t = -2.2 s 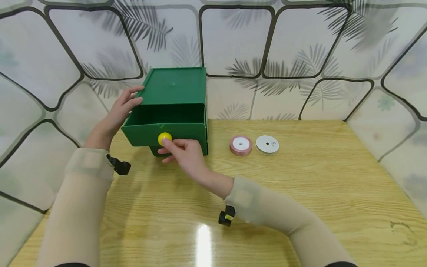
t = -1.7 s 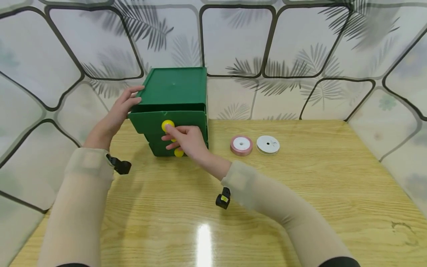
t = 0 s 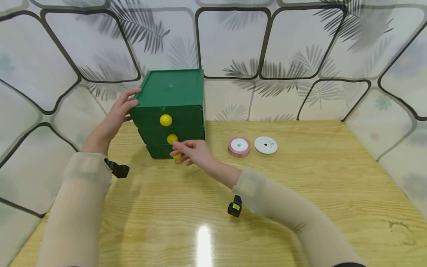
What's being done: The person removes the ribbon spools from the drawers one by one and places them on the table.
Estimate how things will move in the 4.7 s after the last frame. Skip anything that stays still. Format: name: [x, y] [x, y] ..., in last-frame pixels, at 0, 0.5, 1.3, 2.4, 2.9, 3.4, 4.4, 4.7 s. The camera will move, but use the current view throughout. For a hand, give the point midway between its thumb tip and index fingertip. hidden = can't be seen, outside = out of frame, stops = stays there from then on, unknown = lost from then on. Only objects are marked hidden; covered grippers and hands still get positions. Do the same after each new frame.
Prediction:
green drawer with yellow knob: [172, 136] [172, 136] [172, 136] [171, 146] [168, 157] [166, 167] [165, 174] [164, 176]
right hand: [173, 147] [176, 151] [168, 141] [167, 153] [164, 166] [162, 178] [160, 186] [160, 187]

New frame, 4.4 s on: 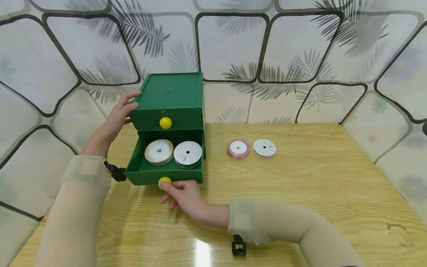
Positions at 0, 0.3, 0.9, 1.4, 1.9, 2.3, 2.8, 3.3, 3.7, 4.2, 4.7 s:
right hand: [160, 188] [159, 190] [172, 190] [201, 187] [211, 152] [192, 140] [164, 151] [154, 153] stops

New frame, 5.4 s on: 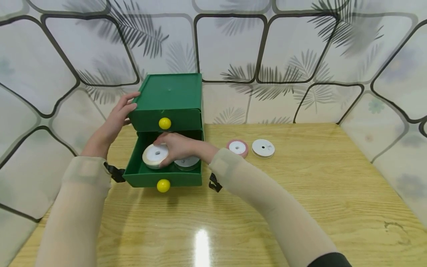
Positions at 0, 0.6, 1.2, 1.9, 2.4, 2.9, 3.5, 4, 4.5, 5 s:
cream ribbon spool: [157, 154] [154, 153] [159, 155] [190, 147] [220, 143] [239, 151] [242, 167] [241, 171] stops
right hand: [156, 155] [154, 154] [159, 155] [189, 149] [219, 144] [238, 152] [241, 168] [240, 172] [239, 173] [239, 164]

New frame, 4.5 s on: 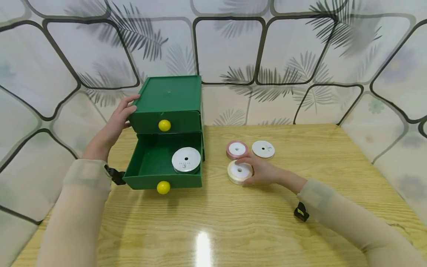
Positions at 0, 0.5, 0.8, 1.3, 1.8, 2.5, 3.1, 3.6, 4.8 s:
right hand: [239, 174] [239, 166] [232, 153] [211, 142] [193, 145] [184, 153] [181, 157] stops

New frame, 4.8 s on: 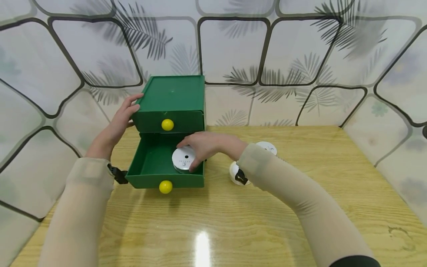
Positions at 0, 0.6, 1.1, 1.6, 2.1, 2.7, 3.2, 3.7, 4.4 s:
white ribbon spool: [186, 158] [182, 152] [187, 147] [207, 143] [236, 148] [264, 162] [274, 171] stops
right hand: [183, 159] [178, 152] [183, 148] [203, 143] [232, 148] [260, 162] [271, 170] [271, 170] [272, 166]

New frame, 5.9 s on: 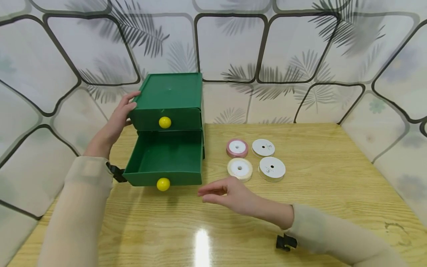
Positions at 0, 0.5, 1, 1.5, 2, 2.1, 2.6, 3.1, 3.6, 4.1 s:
green drawer with yellow knob: [163, 178] [163, 178] [163, 178] [163, 178] [162, 178] [162, 178] [164, 166] [168, 152] [171, 143] [171, 138]
right hand: [201, 195] [182, 195] [170, 194] [162, 192] [160, 188] [159, 187] [161, 176] [166, 159] [168, 150] [169, 144]

